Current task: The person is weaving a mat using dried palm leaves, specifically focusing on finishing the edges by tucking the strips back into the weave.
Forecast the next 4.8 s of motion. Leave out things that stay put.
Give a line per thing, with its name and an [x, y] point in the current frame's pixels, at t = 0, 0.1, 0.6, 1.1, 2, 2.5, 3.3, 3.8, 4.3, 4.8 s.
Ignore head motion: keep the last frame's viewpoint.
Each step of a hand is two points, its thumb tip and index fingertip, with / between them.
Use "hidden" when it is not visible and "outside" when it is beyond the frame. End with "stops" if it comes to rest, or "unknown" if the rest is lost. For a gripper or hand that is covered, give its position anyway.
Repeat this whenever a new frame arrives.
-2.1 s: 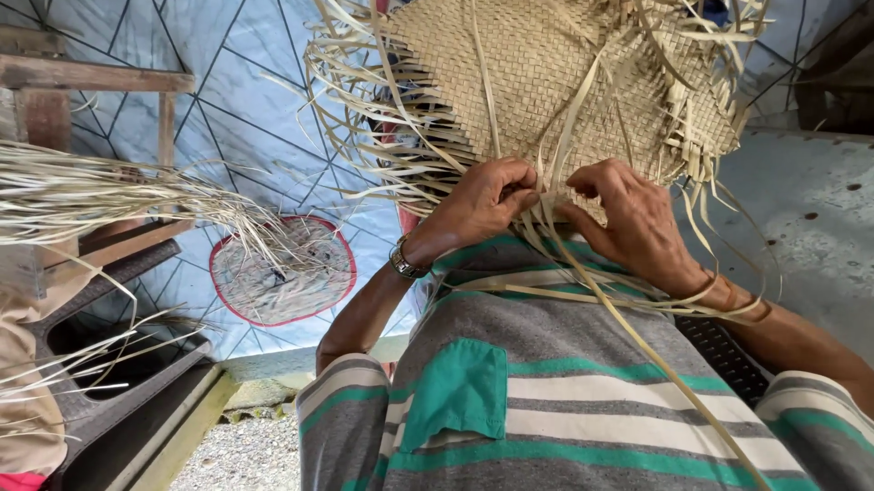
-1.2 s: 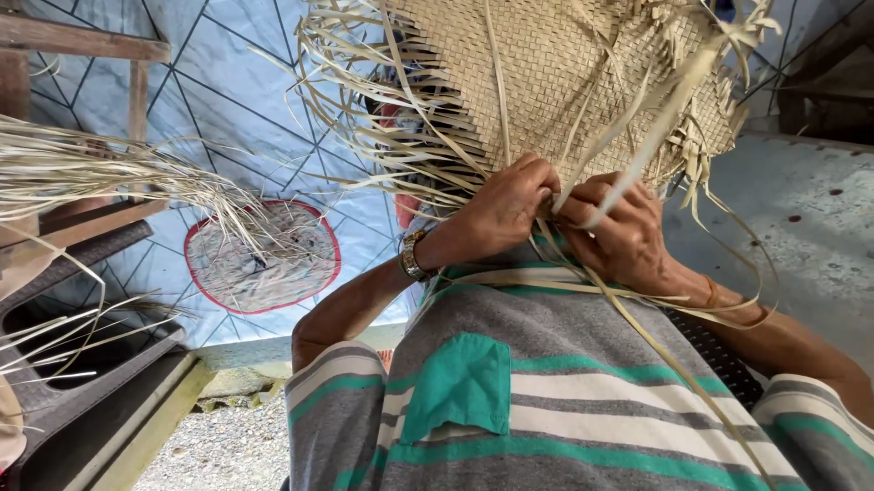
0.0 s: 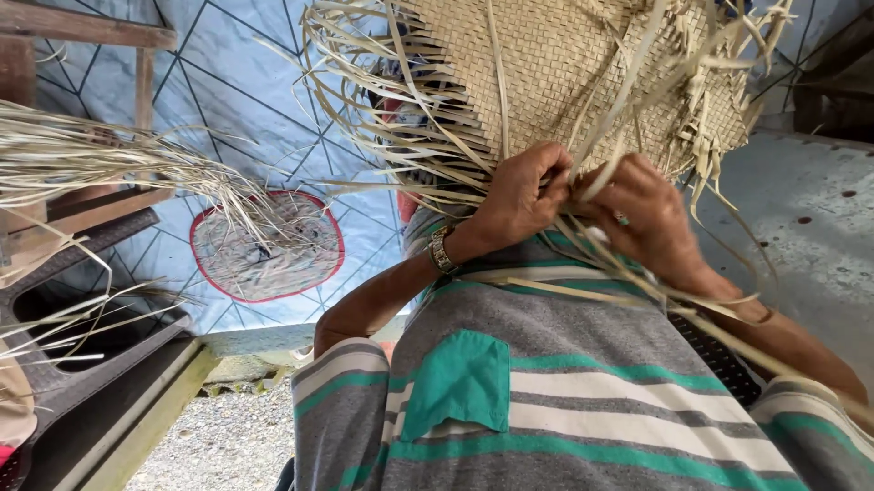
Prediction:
woven palm leaf mat: [574, 75] [573, 76] [573, 74] [578, 75] [580, 76] [578, 75] [589, 75] [592, 83] [594, 82] [586, 80]
left hand: [569, 178]/[567, 179] [573, 182]/[567, 181] [575, 173]/[573, 169] [585, 165]/[587, 161] [599, 153]/[593, 164] [598, 192]/[592, 188] [593, 177]/[580, 168] [575, 161]/[572, 164] [585, 176]/[582, 179] [570, 174]/[568, 176]
right hand: [588, 202]/[581, 193] [608, 191]/[592, 176] [619, 223]/[594, 245] [590, 180]/[584, 181] [569, 196]/[582, 199] [643, 177]/[610, 173] [581, 184]/[582, 185] [584, 188]/[579, 180] [587, 181]/[588, 176] [576, 186]/[578, 184]

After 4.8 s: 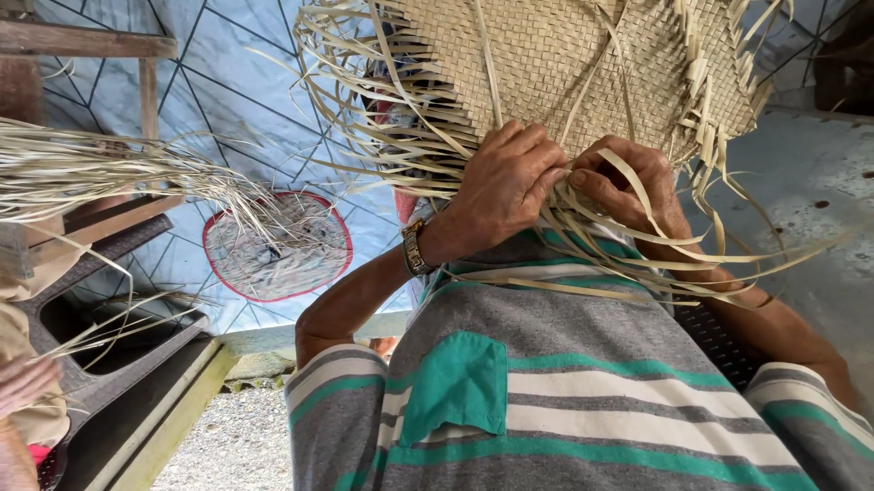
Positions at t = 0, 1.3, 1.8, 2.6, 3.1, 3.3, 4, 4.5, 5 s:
woven palm leaf mat: [579, 68] [571, 60] [564, 56] [562, 58] [559, 55] [560, 55] [537, 85] stops
left hand: [565, 167]/[563, 169] [571, 168]/[564, 176] [563, 156]/[575, 149] [558, 159]/[560, 146] [562, 162]/[565, 151] [553, 168]/[566, 147] [539, 167]/[546, 157] [526, 157]/[524, 165] [513, 182]/[509, 187]
right hand: [572, 179]/[575, 177] [572, 138]/[586, 152] [578, 189]/[578, 170] [568, 151]/[575, 147] [577, 171]/[576, 156] [574, 173]/[580, 153] [565, 186]/[567, 169] [553, 165]/[557, 172] [546, 155]/[539, 153]

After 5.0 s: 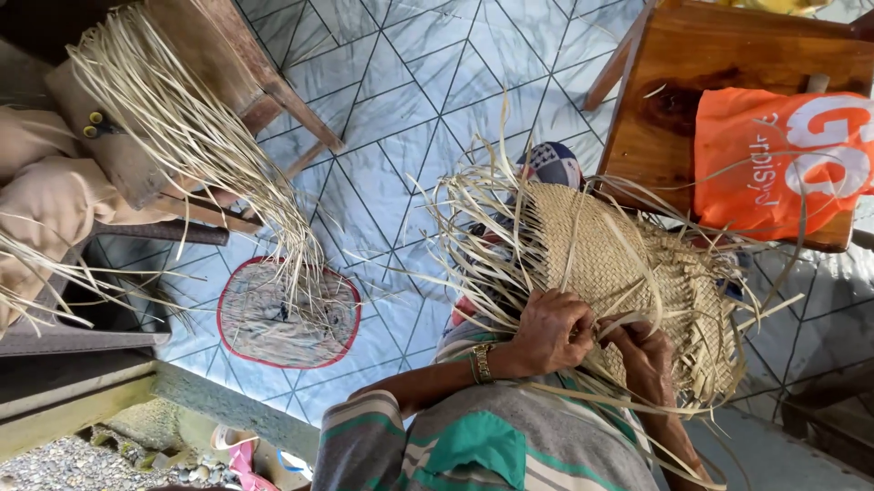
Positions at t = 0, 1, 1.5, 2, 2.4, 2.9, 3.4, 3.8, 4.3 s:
woven palm leaf mat: [628, 280] [622, 283] [639, 297] [648, 297] [646, 303] [655, 307] stops
left hand: [581, 332]/[579, 333] [585, 346]/[585, 340] [593, 347]/[595, 343] [591, 344]/[598, 333] [591, 345]/[597, 341] [610, 341]/[609, 341] [610, 344]/[616, 345] [598, 345]/[614, 344] [579, 350]/[602, 347]
right hand: [608, 328]/[603, 324] [602, 343]/[607, 357] [602, 344]/[607, 351] [601, 341]/[604, 347] [602, 345]/[607, 348] [607, 355]/[613, 362] [617, 350]/[615, 353] [621, 342]/[619, 345] [613, 344]/[618, 342]

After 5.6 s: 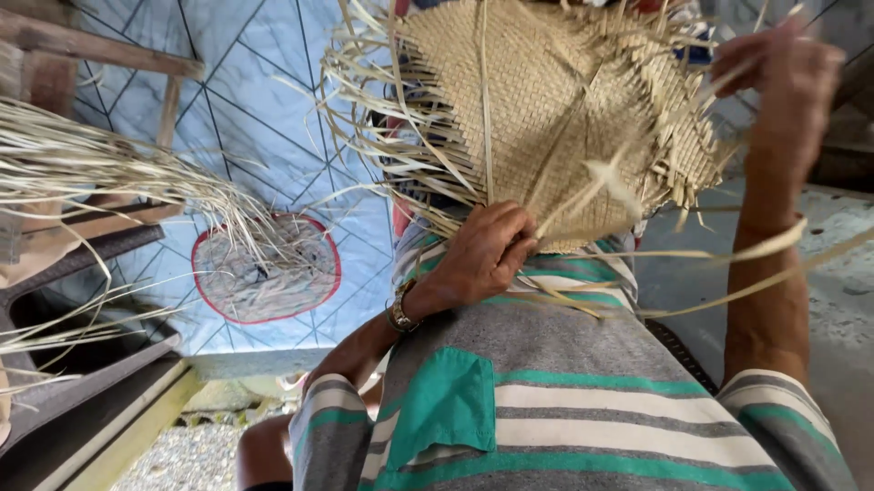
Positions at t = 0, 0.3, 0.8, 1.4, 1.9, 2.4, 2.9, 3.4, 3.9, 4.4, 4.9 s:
woven palm leaf mat: [557, 116] [564, 120] [561, 133] [556, 49] [521, 75] [510, 76] [531, 44] outside outside [607, 66] [587, 97]
left hand: [534, 247]/[525, 244] [530, 254]/[533, 251] [486, 253]/[486, 255] [434, 172]/[449, 156] [457, 193]/[439, 176] [468, 183]/[462, 185] [431, 140]/[434, 141] unknown
right hand: [777, 28]/[729, 53] [662, 56]/[667, 76] [703, 52]/[687, 68] [712, 9]/outside [596, 289]/[556, 265] [677, 41]/[678, 22] [643, 37]/[650, 40] outside unknown

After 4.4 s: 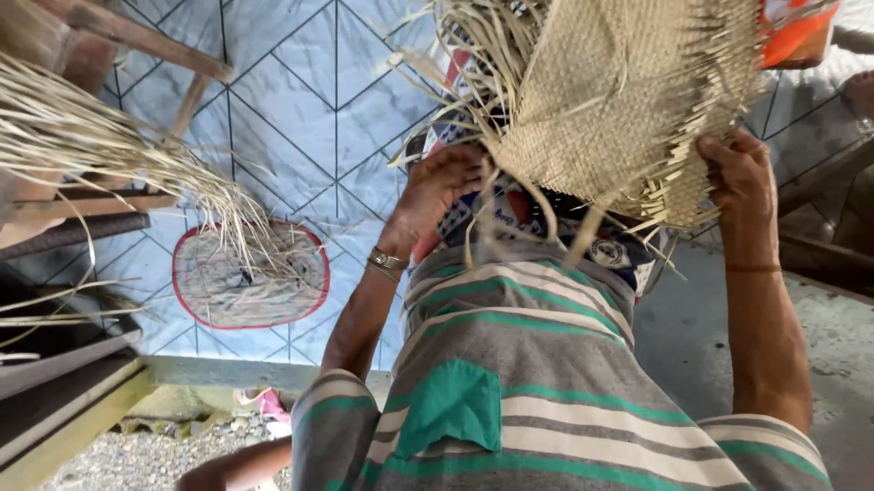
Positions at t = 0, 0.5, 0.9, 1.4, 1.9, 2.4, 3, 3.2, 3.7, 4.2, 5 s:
woven palm leaf mat: [631, 98] [613, 121] [610, 108] [604, 113] [603, 120] stops
left hand: [459, 163]/[475, 149] [482, 173]/[477, 170] [466, 164]/[463, 149] [465, 167]/[468, 155] [448, 147]/[449, 142] [447, 147]/[447, 145] [448, 142]/[449, 148] [447, 143]/[443, 152] [455, 147]/[444, 150] [479, 161]/[454, 131] [463, 152]/[455, 146]
right hand: [713, 143]/[712, 139] [711, 150]/[713, 152] [529, 133]/[531, 128] [480, 144]/[484, 139] [454, 140]/[453, 129] [454, 135]/[453, 121] [447, 122]/[452, 123] [445, 118]/[450, 120] [445, 131]/[458, 122] [447, 128]/[452, 119] [437, 120]/[455, 123]

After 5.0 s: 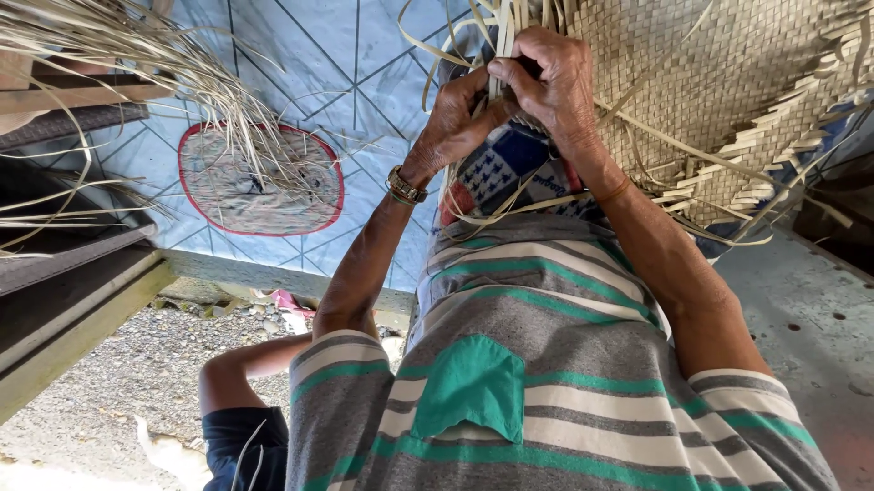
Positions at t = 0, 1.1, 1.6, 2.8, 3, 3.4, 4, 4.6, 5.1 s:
woven palm leaf mat: [696, 89] [702, 65] [690, 65] [683, 49] [716, 49] [707, 43] [705, 49] [696, 52] [699, 52]
left hand: [517, 110]/[508, 100] [488, 102]/[495, 85] [493, 87]/[494, 104] [499, 92]/[484, 106] [504, 115]/[473, 118] [484, 82]/[475, 81] [476, 94]/[487, 89] [499, 87]/[493, 100] [495, 89]/[495, 96]
right hand: [490, 63]/[512, 70] [506, 77]/[524, 83] [516, 121]/[512, 122] [653, 35]/[645, 58] outside [506, 63]/[502, 58] [494, 76]/[503, 76] [523, 118]/[515, 102] [508, 79]/[512, 85]

